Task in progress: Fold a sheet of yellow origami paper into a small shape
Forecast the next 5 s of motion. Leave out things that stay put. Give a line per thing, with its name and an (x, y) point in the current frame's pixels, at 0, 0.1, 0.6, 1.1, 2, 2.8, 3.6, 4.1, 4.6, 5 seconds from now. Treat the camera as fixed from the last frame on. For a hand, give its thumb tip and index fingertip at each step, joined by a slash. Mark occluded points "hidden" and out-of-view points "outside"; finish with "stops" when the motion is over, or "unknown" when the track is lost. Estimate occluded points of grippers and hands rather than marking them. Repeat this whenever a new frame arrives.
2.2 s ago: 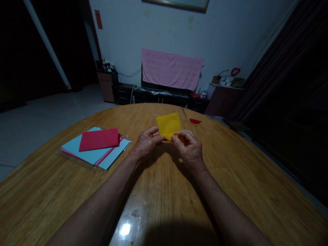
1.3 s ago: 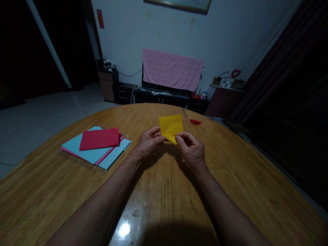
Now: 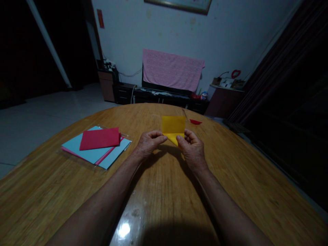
yellow origami paper: (173, 128) (173, 129) (172, 131) (172, 132) (167, 146) (168, 158) stops
left hand: (168, 138)/(165, 138) (168, 137)/(165, 138) (167, 138)/(164, 140) (167, 138)/(163, 143) (157, 144)/(152, 148) (164, 157)/(165, 157) (168, 160)/(165, 161) (169, 164)/(166, 158) (169, 165)/(167, 154) (169, 165)/(168, 151)
right hand: (177, 136)/(180, 130) (177, 136)/(179, 130) (175, 137)/(176, 132) (174, 139)/(173, 136) (175, 150)/(169, 147) (173, 154)/(165, 149) (172, 154)/(167, 148) (171, 154)/(168, 147) (178, 151)/(178, 155) (175, 155)/(177, 158)

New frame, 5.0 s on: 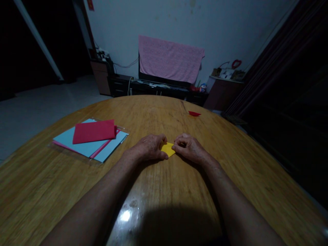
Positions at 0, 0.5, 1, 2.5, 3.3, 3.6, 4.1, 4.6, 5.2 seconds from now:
right hand: (174, 147)/(176, 149) (174, 147)/(177, 150) (174, 147)/(176, 147) (173, 152)/(171, 152) (178, 152)/(176, 145) (182, 151)/(178, 144) (185, 150)/(182, 142) (172, 152)/(180, 142) (183, 146)/(183, 143)

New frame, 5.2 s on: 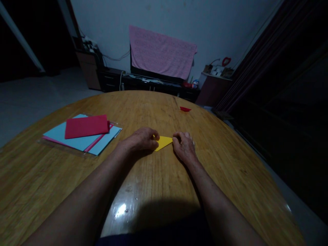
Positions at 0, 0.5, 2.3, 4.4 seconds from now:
yellow origami paper: (162, 142) (157, 145) (155, 143) (159, 140)
left hand: (157, 143)/(158, 139) (150, 138)/(153, 137) (148, 139)/(150, 138) unknown
right hand: (174, 139)/(174, 136) (168, 140)/(172, 135) (165, 148)/(163, 149) (166, 148)/(163, 150)

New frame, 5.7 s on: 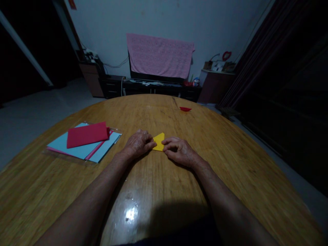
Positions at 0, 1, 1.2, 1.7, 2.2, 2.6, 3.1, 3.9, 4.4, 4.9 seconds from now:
right hand: (167, 151)/(164, 154) (165, 151)/(160, 153) (165, 151)/(160, 153) (165, 151)/(160, 153) (165, 151)/(160, 153) (165, 152)/(160, 152) (165, 151)/(160, 152) (163, 151)/(159, 149) (162, 148)/(160, 149) (161, 148)/(158, 146)

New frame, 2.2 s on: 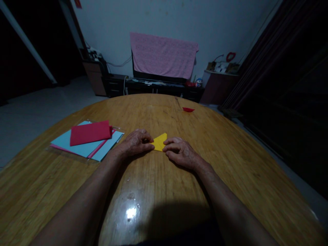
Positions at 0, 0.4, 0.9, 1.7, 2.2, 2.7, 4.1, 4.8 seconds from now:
right hand: (167, 152)/(163, 153) (167, 152)/(162, 152) (167, 152)/(162, 152) (166, 151)/(162, 150) (164, 148)/(163, 149) (163, 149)/(160, 146) stops

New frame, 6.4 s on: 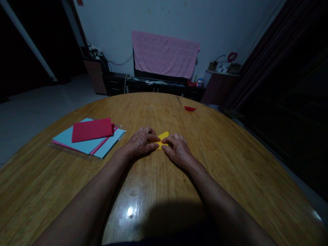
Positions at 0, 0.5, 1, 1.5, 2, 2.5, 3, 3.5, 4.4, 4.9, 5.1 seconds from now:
left hand: (158, 145)/(159, 141) (157, 145)/(159, 141) (159, 145)/(159, 141) (160, 146)/(159, 141) (154, 145)/(159, 140) (149, 144)/(152, 131) (144, 144)/(150, 132) (154, 144)/(153, 136) (152, 143)/(153, 140) (152, 143)/(153, 139) (147, 143)/(153, 142)

